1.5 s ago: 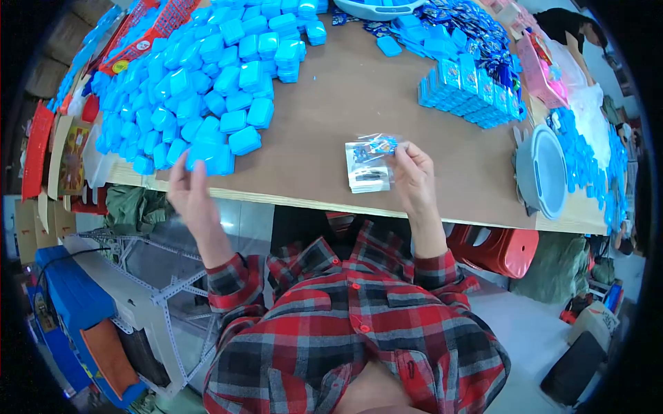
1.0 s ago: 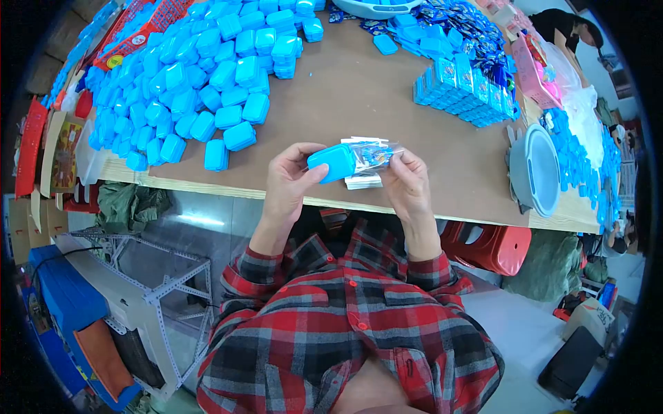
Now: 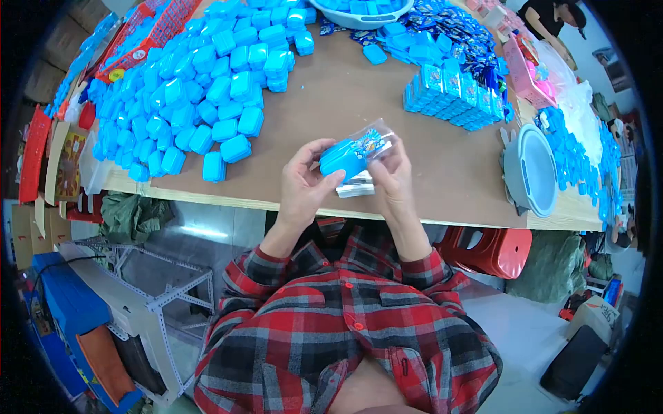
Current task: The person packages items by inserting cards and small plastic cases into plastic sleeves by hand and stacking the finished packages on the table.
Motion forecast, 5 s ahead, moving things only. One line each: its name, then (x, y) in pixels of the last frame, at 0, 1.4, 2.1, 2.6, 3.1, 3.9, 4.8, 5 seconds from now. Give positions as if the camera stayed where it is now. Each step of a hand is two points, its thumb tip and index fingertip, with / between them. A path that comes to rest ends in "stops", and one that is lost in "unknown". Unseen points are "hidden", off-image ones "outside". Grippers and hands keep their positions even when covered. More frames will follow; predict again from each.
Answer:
blue plastic case: (343, 160) (361, 141) (367, 143) (383, 132) (396, 92) stops
clear printed plastic sleeve: (365, 144) (364, 139) (369, 141) (386, 131) (396, 91) stops
left hand: (343, 179)/(334, 143) (365, 172)/(370, 96) (370, 174)/(375, 101) (377, 153)/(394, 115) (393, 107)/(393, 80) (343, 204)/(350, 168) (344, 164)/(346, 165) (341, 164)/(345, 164)
right hand: (369, 157)/(390, 127) (370, 143)/(364, 121) (378, 142)/(369, 124) (392, 139)/(393, 123) (402, 152)/(402, 144) (375, 161)/(378, 165) (378, 153)/(375, 156) (380, 156)/(375, 161)

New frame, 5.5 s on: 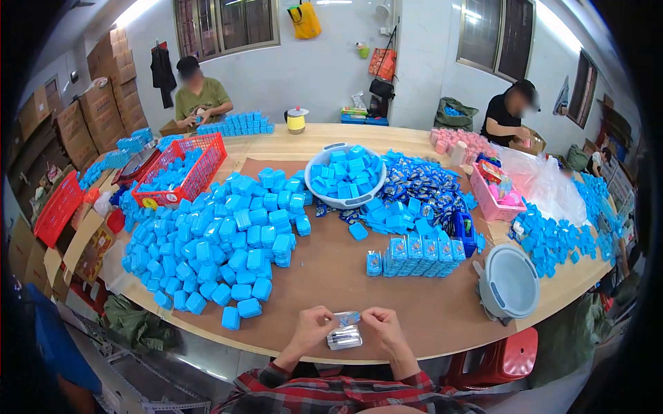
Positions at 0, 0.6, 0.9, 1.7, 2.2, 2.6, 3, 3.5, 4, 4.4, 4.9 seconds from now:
blue plastic case: (231, 318) (231, 318) (231, 316) (236, 308) (322, 323) (325, 324) (328, 326) (337, 326) (346, 317) (356, 316) (353, 319)
clear printed plastic sleeve: (347, 318) (358, 311) (347, 310) (346, 308) (352, 316) (346, 321) (347, 321) (356, 322) (365, 308) (368, 301) (355, 315)
left hand: (334, 321)/(334, 319) (245, 308)/(239, 309) (236, 315)/(225, 314) (237, 309)/(227, 299) (323, 328)/(325, 313) unknown
right hand: (363, 318)/(359, 319) (370, 313)/(368, 313) (360, 313)/(359, 312) (356, 312)/(355, 311) (366, 317)/(365, 318) (356, 325)/(355, 322) (360, 326)/(359, 320) (364, 328)/(362, 319) (363, 318)/(370, 297) (366, 312)/(372, 288) (351, 327)/(356, 300)

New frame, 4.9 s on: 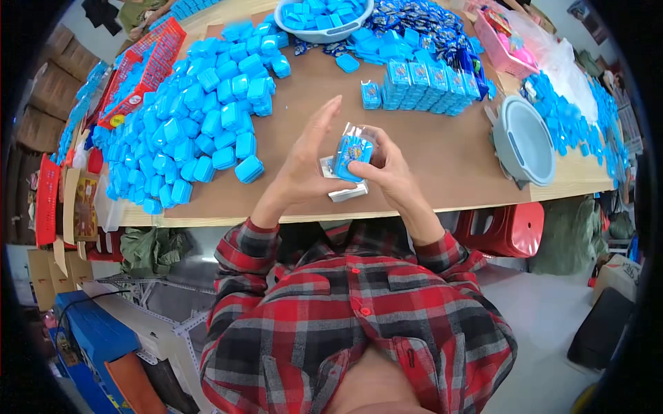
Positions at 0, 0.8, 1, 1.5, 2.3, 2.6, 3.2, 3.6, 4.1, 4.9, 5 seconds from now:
blue plastic case: (353, 158) (350, 167) (351, 168) (351, 169) (357, 167) (360, 169) (367, 89) (374, 84) stops
clear printed plastic sleeve: (355, 152) (351, 165) (352, 167) (352, 168) (358, 167) (360, 169) (367, 87) (374, 82) stops
left hand: (355, 180)/(341, 106) (355, 190)/(344, 120) (355, 192)/(343, 123) (361, 194)/(350, 131) (361, 186)/(366, 142) (362, 186)/(371, 147) (368, 105)/(366, 75) (379, 100)/(376, 69) (430, 211)/(452, 185) (431, 274)/(458, 241) (438, 272)/(466, 238)
right hand: (352, 168)/(353, 132) (358, 162)/(352, 145) (361, 162)/(353, 150) (359, 164)/(354, 151) (363, 165)/(363, 146) (366, 168)/(365, 148) (393, 151)/(387, 142) (391, 158)/(386, 152) (385, 159)/(383, 152) (376, 172)/(373, 164) (377, 173)/(375, 164)

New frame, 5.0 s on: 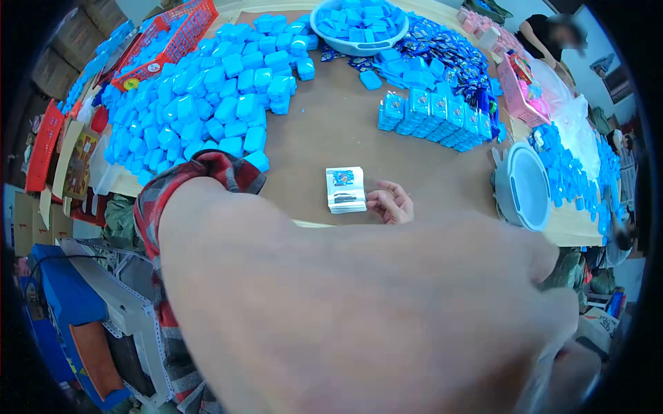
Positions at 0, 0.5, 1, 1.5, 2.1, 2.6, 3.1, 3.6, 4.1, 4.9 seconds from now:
clear printed plastic sleeve: (345, 181) (345, 181) (345, 181) (345, 181) (345, 181) (345, 181) (348, 178) (355, 179) (367, 174) (363, 181)
left hand: (444, 298)/(475, 271) (471, 284)/(502, 254) (378, 309)/(403, 270) (308, 185)/(314, 152) (339, 227)/(344, 186) (340, 227)/(348, 189) (339, 228)/(349, 189) (340, 226)/(350, 187) (343, 215)/(347, 180) (343, 180)/(343, 181)
right hand: (381, 193)/(380, 184) (388, 192)/(386, 183) (388, 194)/(386, 184) (388, 185)/(387, 178) (358, 186)/(367, 190) (360, 184)/(366, 189) (367, 185)/(367, 189) (372, 183)/(370, 184) (381, 178)/(380, 180) (384, 178)/(382, 176)

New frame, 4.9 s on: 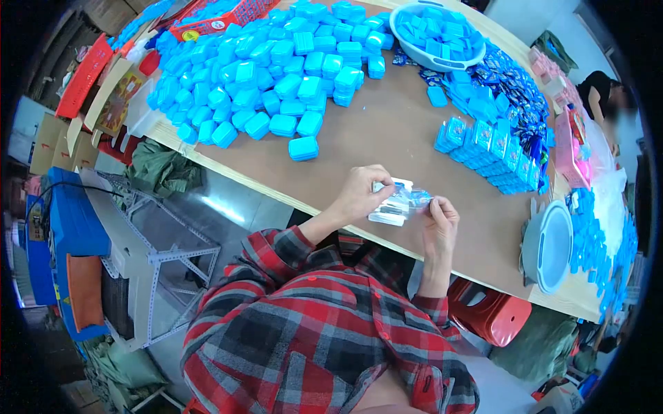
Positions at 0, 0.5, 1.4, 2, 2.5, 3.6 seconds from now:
blue plastic case: (304, 149) (304, 149) (381, 183) (386, 192) (392, 184) (409, 204)
clear printed plastic sleeve: (411, 199) (422, 194) (422, 191) (418, 202) (417, 183) (413, 201)
left hand: (391, 192)/(391, 192) (326, 145)/(322, 144) (371, 188)/(380, 168) (376, 199)/(386, 175) (385, 203)/(395, 170) (398, 223)/(436, 176)
right hand: (431, 202)/(430, 198) (429, 208)/(430, 200) (433, 200)/(427, 195) (425, 213)/(420, 207) (433, 203)/(448, 184) (406, 214)/(417, 185)

